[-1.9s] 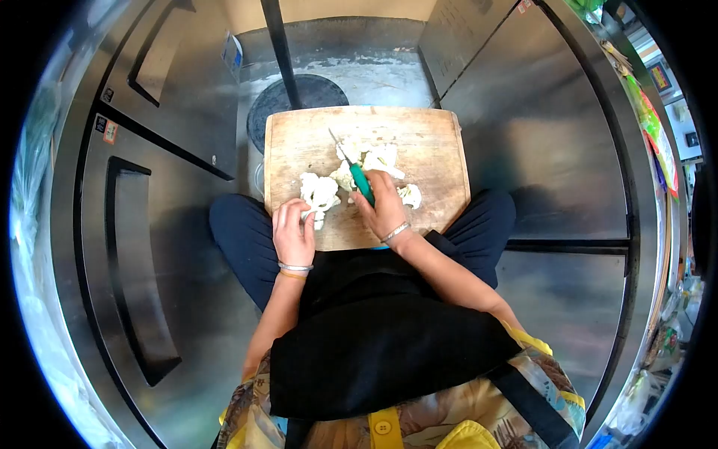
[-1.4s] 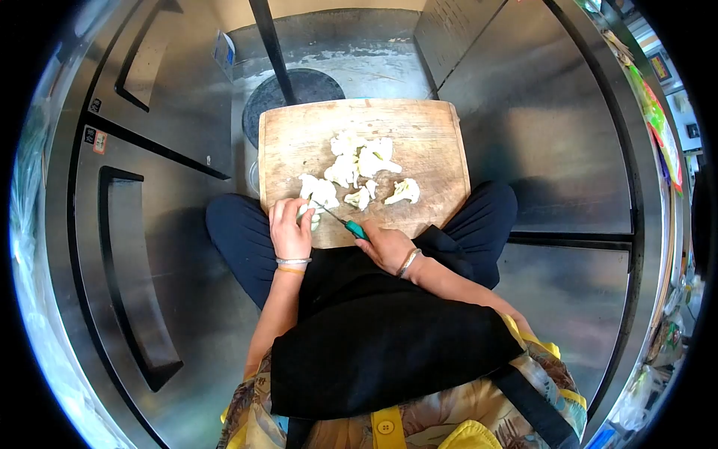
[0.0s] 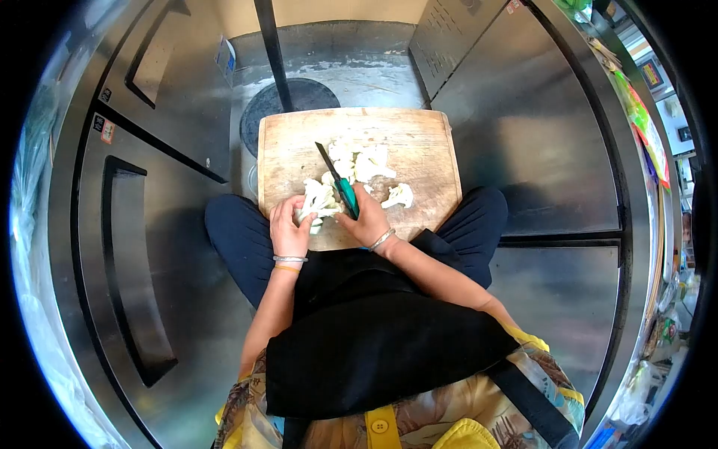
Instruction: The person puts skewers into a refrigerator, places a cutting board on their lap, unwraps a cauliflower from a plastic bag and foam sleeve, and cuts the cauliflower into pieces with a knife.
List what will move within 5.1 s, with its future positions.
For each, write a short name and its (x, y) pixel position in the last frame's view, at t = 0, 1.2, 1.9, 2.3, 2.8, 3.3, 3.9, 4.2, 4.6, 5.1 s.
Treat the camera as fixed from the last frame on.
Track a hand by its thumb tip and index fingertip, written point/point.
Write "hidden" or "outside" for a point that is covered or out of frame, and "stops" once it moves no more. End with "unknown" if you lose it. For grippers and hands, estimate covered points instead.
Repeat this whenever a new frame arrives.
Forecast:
green-handled utility knife: (341, 183) (383, 140) (340, 220) (331, 220) (321, 218) (315, 216) (335, 233) (347, 237) (367, 229) (370, 225)
large cauliflower chunk: (317, 202) (317, 203) (313, 199) (308, 199) (307, 199) (305, 200) (294, 204) (314, 210) stops
rounded cauliflower floret: hidden hidden hidden hidden hidden hidden (287, 220) (280, 221) (279, 205) (297, 179)
left hand: (310, 214)/(302, 199) (309, 218)/(301, 201) (308, 217)/(296, 200) (302, 214)/(292, 196) (296, 209)/(289, 202) (291, 209)/(284, 206) (274, 212)/(274, 206) (265, 213)/(276, 203) (266, 198)/(277, 191) (321, 195)/(308, 185)
right hand: (338, 214)/(348, 194) (367, 151)/(372, 151) (349, 234)/(353, 226) (339, 233)/(347, 228) (326, 233)/(340, 229) (321, 230)/(333, 224) (343, 248)/(350, 239) (353, 251)/(359, 239) (371, 248)/(375, 238) (373, 243)/(377, 228)

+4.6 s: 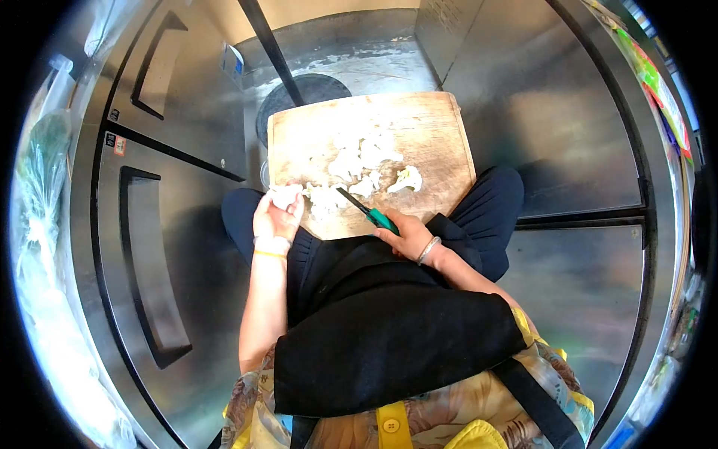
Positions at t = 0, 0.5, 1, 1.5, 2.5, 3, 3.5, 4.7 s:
green-handled utility knife: (372, 214) (376, 211) (357, 200) (351, 202) (338, 186) (342, 183) (334, 181) (342, 184)
rounded cauliflower floret: (285, 196) (300, 170) hidden hidden hidden hidden hidden hidden
left hand: (272, 191)/(283, 184) (325, 184)/(312, 175) (324, 189)/(319, 189) (323, 200)/(313, 191) (329, 193)/(323, 191) (319, 209)/(329, 194) (325, 201)/(325, 195) (319, 198)/(306, 188)
right hand: (376, 234)/(382, 223) (379, 229)/(383, 214) (363, 223)/(370, 211) (356, 220)/(363, 212) (324, 213)/(332, 192) (332, 206)/(336, 200) (329, 210)/(331, 189) (338, 209)/(346, 201)

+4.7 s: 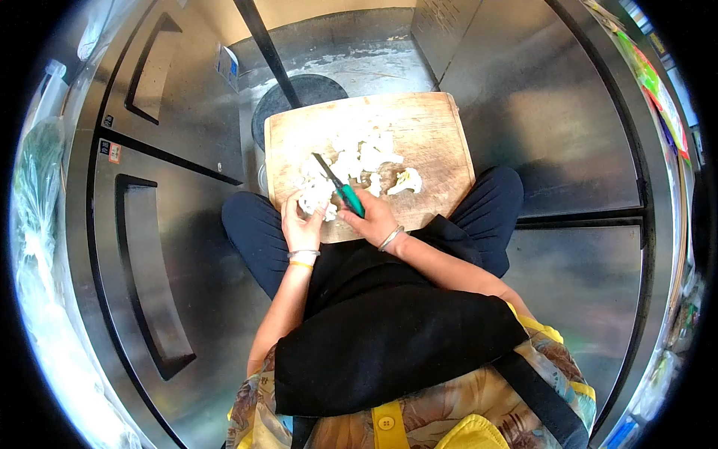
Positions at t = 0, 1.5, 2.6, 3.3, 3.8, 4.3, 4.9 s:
green-handled utility knife: (343, 189) (365, 192) (379, 192) (374, 188) (382, 184) (364, 196) (359, 224)
large cauliflower chunk: (316, 200) (333, 204) (352, 210) (337, 204) (347, 207) (321, 201) (323, 206)
left hand: (320, 203)/(306, 192) (319, 207)/(315, 200) (335, 211)/(329, 205) (329, 210)/(331, 201) (333, 220)/(338, 195) (309, 201)/(327, 199) (309, 204)/(325, 204)
right hand: (340, 214)/(347, 205) (355, 213)/(358, 201) (361, 208)/(367, 193) (361, 212)/(366, 189) (362, 210)/(369, 189) (363, 208)/(369, 201) (364, 238)/(375, 227)

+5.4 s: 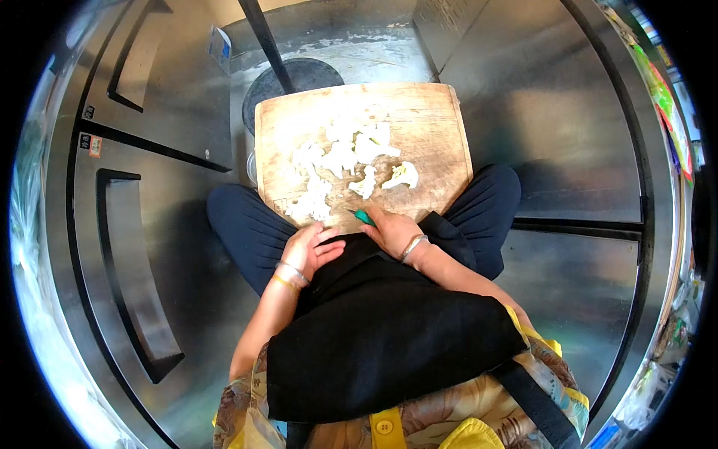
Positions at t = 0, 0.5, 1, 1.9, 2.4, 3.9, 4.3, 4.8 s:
green-handled utility knife: (358, 214) (355, 212) (349, 209) (344, 206) (328, 182) (391, 150) (346, 212) (345, 212)
left hand: (314, 217)/(323, 230) (321, 208)/(308, 191) (328, 209)/(308, 196) (326, 209)/(310, 194) (322, 208)/(306, 194) stops
right hand: (365, 227)/(373, 216) (363, 226)/(372, 214) (357, 221)/(366, 214) (350, 219)/(361, 212) (335, 206)/(340, 187) (389, 164)/(396, 150) (353, 228)/(362, 217) (353, 228)/(363, 220)

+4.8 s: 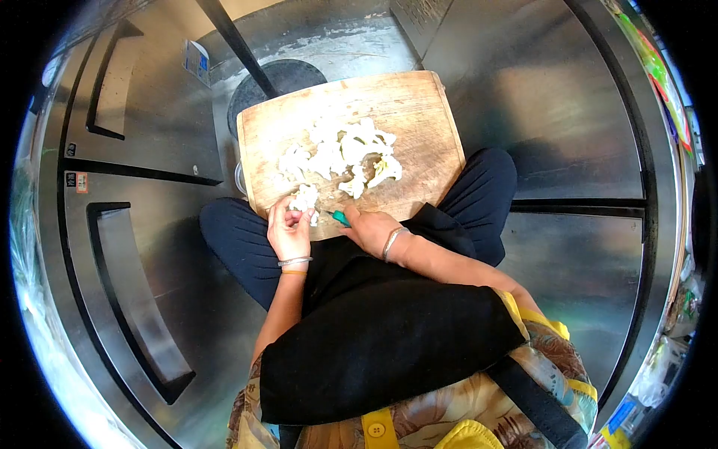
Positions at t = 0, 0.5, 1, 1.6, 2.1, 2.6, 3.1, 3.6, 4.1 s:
green-handled utility knife: (335, 214) (333, 213) (342, 211) (323, 191) (356, 156) (367, 201) (386, 198) (382, 204) (399, 174)
large cauliflower chunk: (304, 202) (302, 203) (298, 208) (296, 210) (333, 196) (309, 187) (329, 183) (328, 197) (340, 197)
small cauliflower floret: hidden (306, 191) (321, 199) hidden hidden hidden hidden hidden hidden
left hand: (311, 211)/(295, 200) (310, 211)/(294, 200) (305, 210)/(289, 200) (304, 214)/(288, 198) (332, 204)/(329, 181) (322, 186)/(310, 170) (343, 192)/(333, 179) (319, 186)/(334, 179) (344, 202)/(340, 185)
right hand: (345, 230)/(355, 220) (338, 227)/(349, 217) (349, 227)/(356, 210) (344, 204)/(340, 189) (357, 187)/(361, 171) (375, 220)/(381, 192) (394, 210)/(400, 188) (388, 223)/(392, 195) (389, 198)/(388, 184)

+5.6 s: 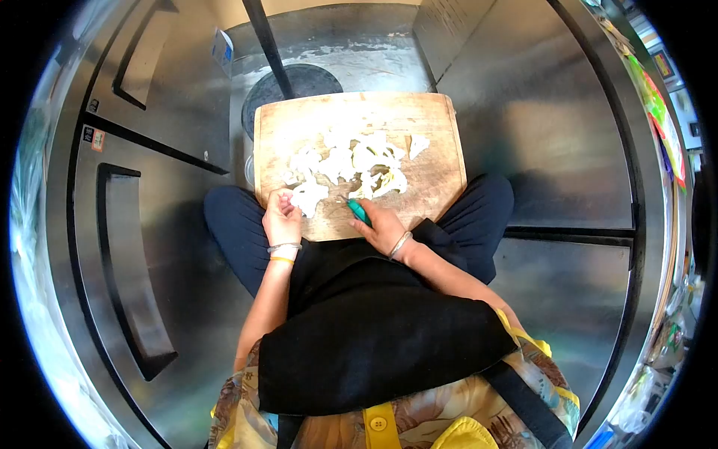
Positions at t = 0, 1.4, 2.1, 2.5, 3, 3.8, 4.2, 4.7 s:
green-handled utility knife: (352, 204) (344, 217) (346, 213) (325, 186) (311, 176) (385, 164) (371, 206) (365, 211)
large cauliflower chunk: (306, 199) (312, 198) (313, 199) (305, 201) (302, 203) (333, 202) (325, 198) (325, 213)
left hand: (296, 205)/(291, 194) (311, 206)/(305, 198) (311, 207)/(307, 198) (306, 206)/(299, 198) (299, 208)/(290, 200) (333, 191)/(333, 184) (326, 188)/(323, 180) (324, 193)/(320, 186)
right hand: (353, 221)/(357, 204) (348, 229)/(358, 219) (347, 223)/(355, 213) (329, 210)/(335, 188) (316, 195)/(316, 180) (367, 185)/(370, 178) (370, 223)/(374, 202) (367, 226)/(377, 211)

